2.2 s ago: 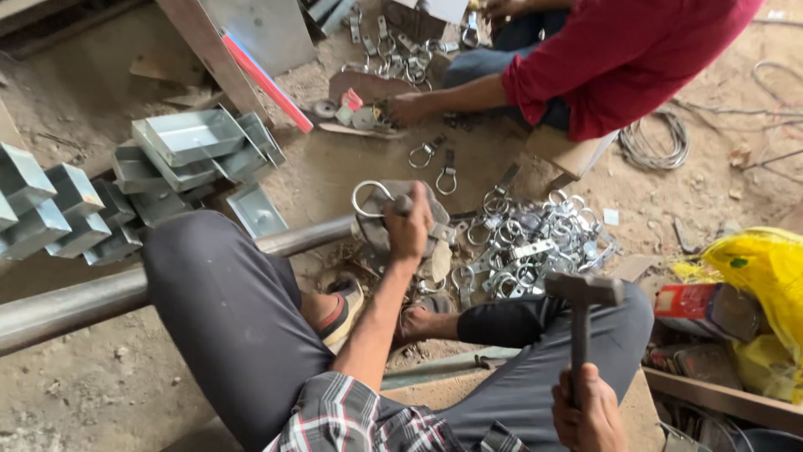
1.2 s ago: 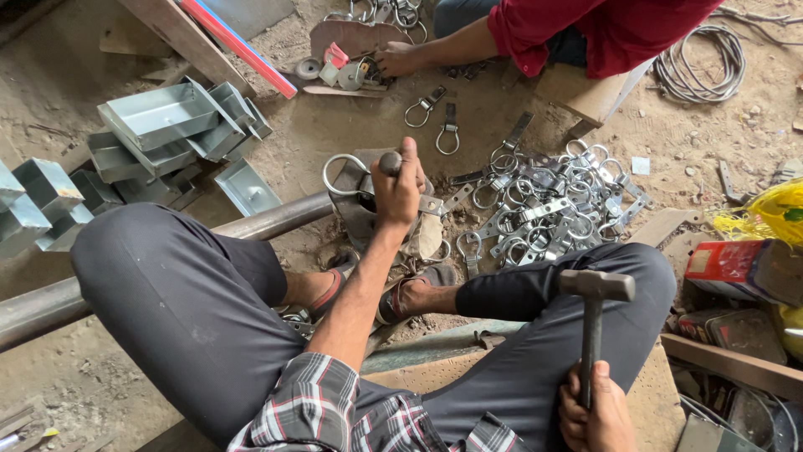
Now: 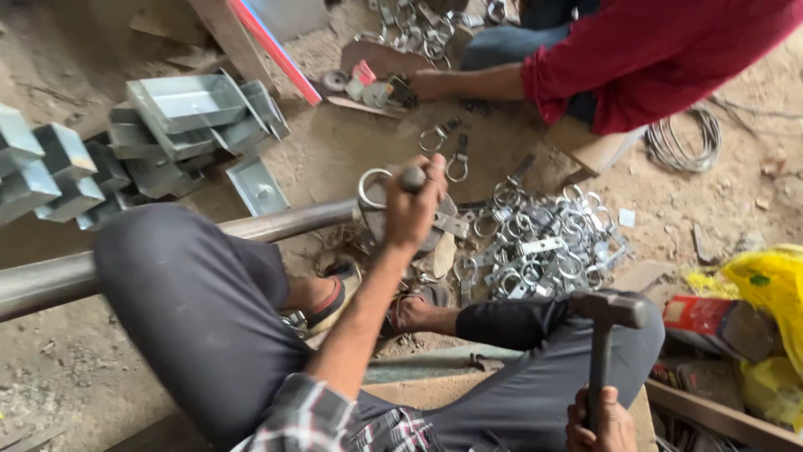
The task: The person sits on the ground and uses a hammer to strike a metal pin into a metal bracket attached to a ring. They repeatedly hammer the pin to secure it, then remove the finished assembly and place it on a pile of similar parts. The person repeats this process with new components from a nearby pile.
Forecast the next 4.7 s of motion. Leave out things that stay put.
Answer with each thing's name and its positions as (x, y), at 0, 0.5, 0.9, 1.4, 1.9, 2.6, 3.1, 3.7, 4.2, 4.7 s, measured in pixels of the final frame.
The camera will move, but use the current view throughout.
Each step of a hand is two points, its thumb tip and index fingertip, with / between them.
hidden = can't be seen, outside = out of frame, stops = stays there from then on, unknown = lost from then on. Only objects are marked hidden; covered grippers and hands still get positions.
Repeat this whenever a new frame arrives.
steel hammer: (602, 342) (604, 354) (607, 345) (602, 346) (596, 345) (647, 198) (523, 186) (700, 164) (488, 231) (594, 151)
dark steel punch pin: (413, 182) (447, 366) (432, 378) (412, 393) stops
shiny metal bracket with ring: (386, 198) (386, 198) (386, 198) (386, 198) (376, 212) (383, 217) (385, 215) (380, 232) (389, 235) (394, 224)
left hand: (438, 163)/(439, 191) (448, 378)/(442, 370) (446, 403)/(438, 381) (381, 236)/(389, 198) (354, 210)/(357, 222) (365, 214)/(360, 224) (370, 216)/(365, 221) (380, 263)/(393, 242) (396, 271)/(404, 256) (396, 266)/(396, 248)
right hand: (614, 387)/(582, 413) (618, 392)/(585, 419) (619, 388)/(587, 415) (611, 385)/(584, 413) (600, 382)/(571, 401) (595, 264)/(559, 272) (525, 234)/(512, 257) (645, 263)/(591, 259) (494, 272)/(483, 290) (580, 249)/(551, 250)

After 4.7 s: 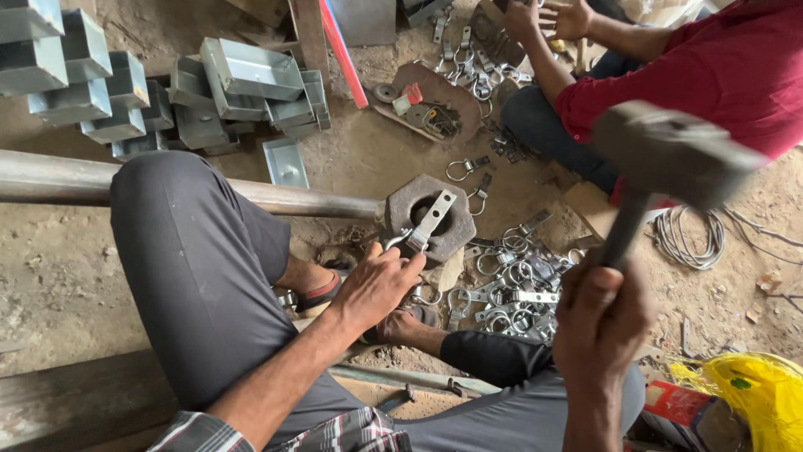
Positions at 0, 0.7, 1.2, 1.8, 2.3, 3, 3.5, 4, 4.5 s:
steel hammer: (637, 201) (617, 175) (522, 253) (511, 225) (531, 306) (527, 311) (521, 308) (518, 301) (524, 305)
shiny metal bracket with ring: (420, 235) (421, 234) (408, 221) (405, 226) (412, 231) (439, 217) (436, 219) (419, 254) (427, 287)
hexagonal iron anvil block: (429, 218) (429, 218) (429, 218) (429, 218) (429, 218) (429, 218) (431, 226) (413, 263) (419, 294)
left hand: (412, 274)/(416, 257) (404, 267)/(419, 253) (367, 227)/(373, 237) (362, 228)/(362, 241) (393, 238)/(392, 238) (446, 204)/(428, 152) (439, 211)/(419, 187) (420, 251)/(391, 209) (425, 286)/(401, 240)
right hand: (608, 282)/(575, 284) (593, 241)/(563, 254) (518, 297)/(500, 321) (496, 255)/(483, 279) (532, 330)/(507, 344) (530, 330)/(507, 345) (505, 321)/(502, 340) stops

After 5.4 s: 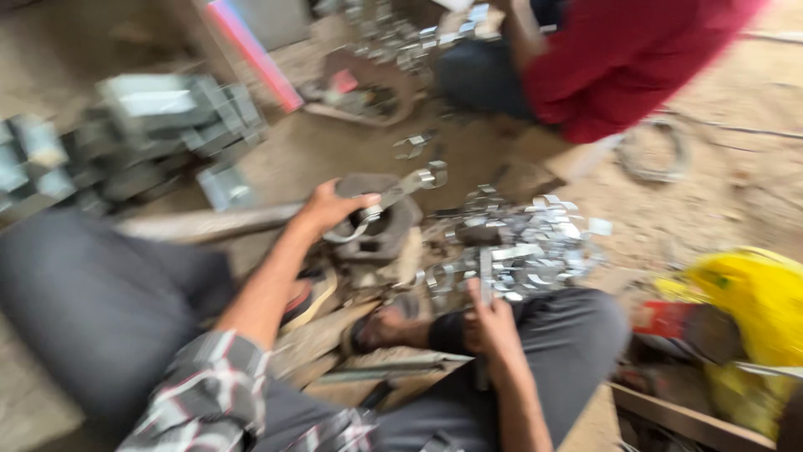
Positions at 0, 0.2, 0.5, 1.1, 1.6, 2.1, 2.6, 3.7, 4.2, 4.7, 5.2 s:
steel hammer: (486, 270) (491, 270) (488, 275) (481, 270) (488, 271) (486, 260) (476, 254) (471, 256) (490, 250) (507, 259) (516, 256)
dark steel punch pin: (374, 395) (374, 395) (374, 395) (374, 395) (374, 395) (374, 395) (374, 395) (374, 395) (389, 370) (379, 275) (405, 175)
shiny metal bracket with ring: (380, 205) (383, 202) (381, 208) (374, 209) (375, 212) (399, 212) (391, 217) (389, 207) (384, 201) stops
left hand: (374, 198)/(359, 179) (377, 198)/(370, 185) (374, 210)/(374, 195) (360, 221)/(372, 199) (380, 385)/(367, 367) (399, 227)/(404, 199) (381, 227)/(398, 203) (381, 220)/(399, 194) (385, 390)/(374, 362) (389, 290)/(369, 286) (419, 182)/(414, 171)
right hand: (470, 280)/(474, 307) (476, 283)/(475, 306) (473, 283)/(472, 308) (471, 283)/(473, 309) (480, 282)/(475, 308) (486, 277)/(480, 303) (477, 275)/(473, 299) (471, 275)/(467, 301) (492, 264)/(484, 291) (506, 274)/(494, 299) (512, 271)/(499, 297)

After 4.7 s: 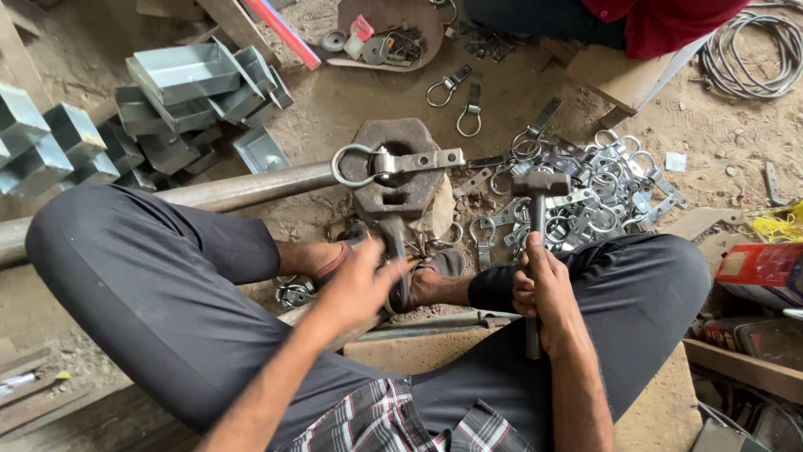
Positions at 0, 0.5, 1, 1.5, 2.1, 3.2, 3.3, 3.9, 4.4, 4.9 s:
steel hammer: (537, 220) (547, 216) (546, 216) (530, 219) (661, 130) (479, 166) (503, 141) (649, 54) (587, 220) (608, 274)
dark steel punch pin: (394, 249) (406, 137) (416, 136) (430, 139) (446, 152) (446, 163) (459, 151) (451, 157) (422, 144) (403, 131)
left hand: (405, 263)/(385, 260) (425, 142)/(419, 130) (434, 147)/(429, 133) (441, 155)/(440, 140) (451, 168)/(453, 159) (456, 166)/(454, 151) (461, 163)/(459, 152) (454, 167)/(452, 155) (432, 151)/(442, 149) (422, 140)/(424, 136)
right hand: (535, 237)/(524, 266) (543, 233)/(530, 263) (542, 235)/(530, 264) (536, 247)/(519, 274) (599, 204)/(559, 247) (498, 215)/(509, 241) (530, 211)/(535, 241) (601, 198)/(589, 223) (590, 278)/(568, 299) (609, 313)/(584, 329)

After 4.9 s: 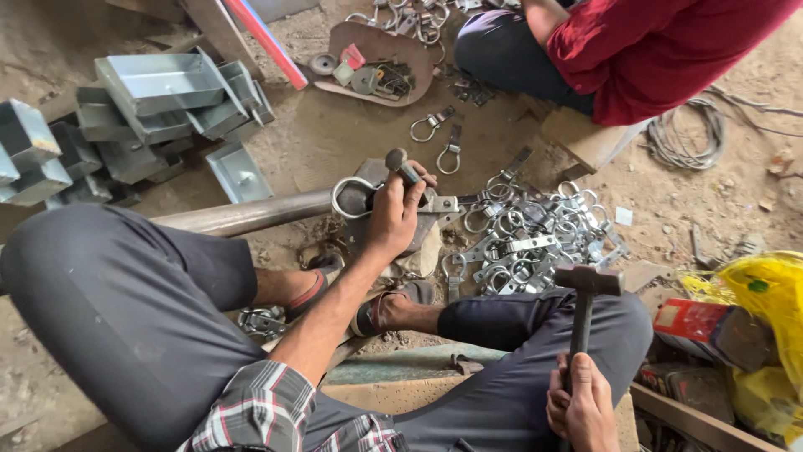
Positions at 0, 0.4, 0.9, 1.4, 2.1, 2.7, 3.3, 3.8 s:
steel hammer: (582, 316) (581, 319) (562, 306) (506, 202) (560, 330) (543, 313) (790, 223) (725, 190)
dark steel punch pin: (405, 169) (411, 173) (435, 184) (437, 190) (414, 174) (423, 171) (441, 187) (437, 181)
left hand: (424, 180)/(425, 175) (429, 183)/(429, 181) (442, 200)/(442, 189) (439, 199)/(443, 189) (428, 184)/(429, 178) (439, 183)/(439, 181) (443, 199)/(441, 193) (439, 197)/(444, 192)
right hand: (583, 353)/(559, 367) (582, 357)/(558, 371) (560, 346)/(542, 369) (487, 253)/(493, 248) (560, 362)/(538, 381) (545, 352)/(526, 373) (632, 284)/(609, 288) (664, 290)/(620, 297)

